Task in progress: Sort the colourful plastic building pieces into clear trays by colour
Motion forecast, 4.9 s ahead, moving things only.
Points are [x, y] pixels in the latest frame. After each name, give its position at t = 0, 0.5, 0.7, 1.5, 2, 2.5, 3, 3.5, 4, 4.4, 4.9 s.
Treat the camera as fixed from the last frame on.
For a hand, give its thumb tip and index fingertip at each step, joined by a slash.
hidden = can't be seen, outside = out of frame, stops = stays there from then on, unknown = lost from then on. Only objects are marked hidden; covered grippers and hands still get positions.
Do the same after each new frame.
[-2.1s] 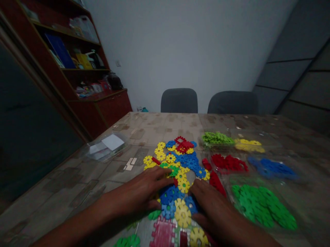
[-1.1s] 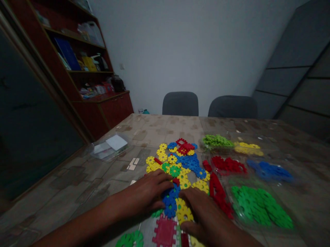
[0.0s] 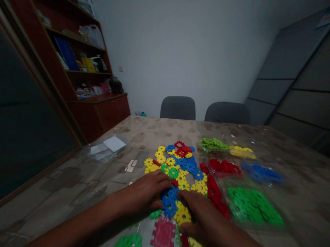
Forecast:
yellow gear piece: [183, 215] [182, 216] [182, 219] [250, 144] [249, 143] hidden hidden hidden hidden hidden hidden
bunch of yellow gear pieces: hidden hidden hidden hidden [184, 187] [184, 187] [183, 190] [183, 193] [184, 192] [185, 191] [185, 194]
left hand: [169, 211]/[176, 193] [171, 211]/[175, 193] [170, 210]/[175, 192] [159, 191]/[168, 184] [156, 172]/[162, 167] [158, 173]/[163, 161] [159, 189]/[169, 171] [158, 174]/[167, 169] [163, 182]/[172, 169] [159, 182]/[168, 181] [157, 182]/[167, 175]
right hand: [186, 232]/[176, 200] [187, 235]/[178, 209] [186, 239]/[182, 214] [253, 141]/[249, 141] [256, 140]/[251, 142] [222, 185]/[214, 175] [190, 204]/[181, 182] [187, 196]/[179, 194] [189, 188]/[184, 187] [189, 189]/[188, 196] [188, 200]/[182, 187]

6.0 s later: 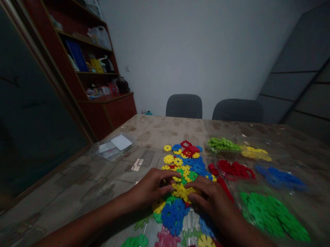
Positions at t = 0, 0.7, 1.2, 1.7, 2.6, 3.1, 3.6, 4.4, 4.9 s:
bunch of yellow gear pieces: [185, 193] [186, 196] [250, 146] [254, 150] [254, 150] [254, 150] hidden hidden hidden
bunch of blue gear pieces: [174, 214] [174, 214] [174, 214] [174, 214] [178, 206] [177, 201] [184, 210] [202, 200] [293, 161]
left hand: [172, 189]/[182, 180] [176, 198]/[185, 176] [165, 168]/[173, 164] [150, 175]/[171, 166] [154, 212]/[176, 184] [162, 196]/[177, 184] [159, 191]/[172, 184] [159, 196]/[172, 188] [156, 190]/[168, 185]
right hand: [191, 194]/[182, 191] [189, 203]/[188, 202] [250, 142]/[247, 139] [269, 139]/[262, 142] [188, 194]/[183, 195] [177, 210]/[171, 206] [189, 219]/[177, 203] [200, 204]/[201, 206] [281, 153]/[286, 161]

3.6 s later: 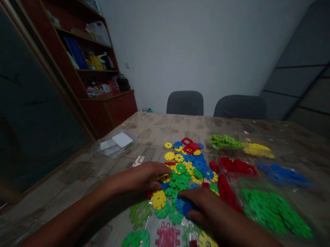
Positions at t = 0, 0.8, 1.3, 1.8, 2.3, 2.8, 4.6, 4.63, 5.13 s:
bunch of blue gear pieces: [185, 206] [203, 197] [297, 158] [280, 172] [280, 172] hidden hidden hidden hidden
green gear piece: [180, 182] [180, 182] [180, 182] [180, 182] [180, 182] [177, 184] [266, 186] [265, 186] hidden
lime green square frame: [140, 213] [140, 213] [140, 213] [140, 213] [140, 213] [140, 213] [140, 213] [140, 213] [145, 219]
left hand: [160, 187]/[173, 180] [160, 192]/[173, 184] [157, 187]/[169, 181] [158, 188]/[168, 180] [164, 194]/[177, 176] [166, 190]/[178, 180] [153, 199]/[168, 182] [152, 199]/[168, 181] [148, 209]/[171, 185]
right hand: [190, 215]/[178, 199] [201, 200]/[202, 203] [285, 150]/[290, 158] [260, 153]/[253, 154] [187, 212]/[179, 186] [186, 195]/[183, 199] [269, 181]/[274, 189] [269, 181]/[272, 190] [254, 199]/[243, 196]

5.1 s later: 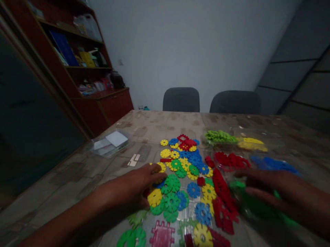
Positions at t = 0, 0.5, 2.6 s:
lime green square frame: [138, 218] [155, 207] hidden
yellow gear piece: [155, 198] [172, 191] hidden
left hand: [144, 207]/[167, 182] [154, 207]/[173, 181] unknown
right hand: [247, 192]/[237, 189] [191, 232]/[184, 232] [177, 212]/[167, 197]

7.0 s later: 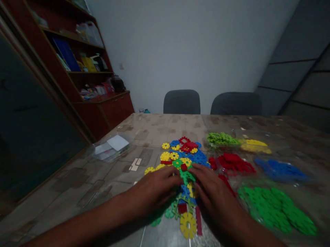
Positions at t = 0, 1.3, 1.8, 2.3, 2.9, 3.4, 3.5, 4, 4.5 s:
red window panel: hidden [200, 207] [200, 207] [200, 207] [200, 209] [199, 209] [199, 210] [201, 215] [201, 218]
left hand: [176, 191]/[184, 188] [166, 169]/[171, 164] [168, 173]/[172, 172] stops

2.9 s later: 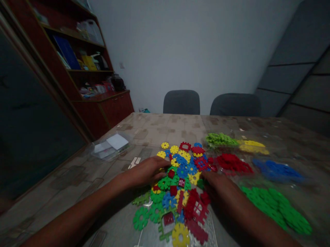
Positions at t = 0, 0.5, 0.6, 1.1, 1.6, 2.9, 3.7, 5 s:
red window panel: [197, 208] [197, 208] [196, 209] [198, 214] [198, 217] stops
right hand: [203, 184]/[195, 190] [197, 186]/[188, 182] [196, 186]/[188, 182] [200, 186]/[194, 180] [196, 180]/[186, 172] [205, 202]/[192, 186] [198, 176]/[194, 180] [193, 188]/[188, 178]

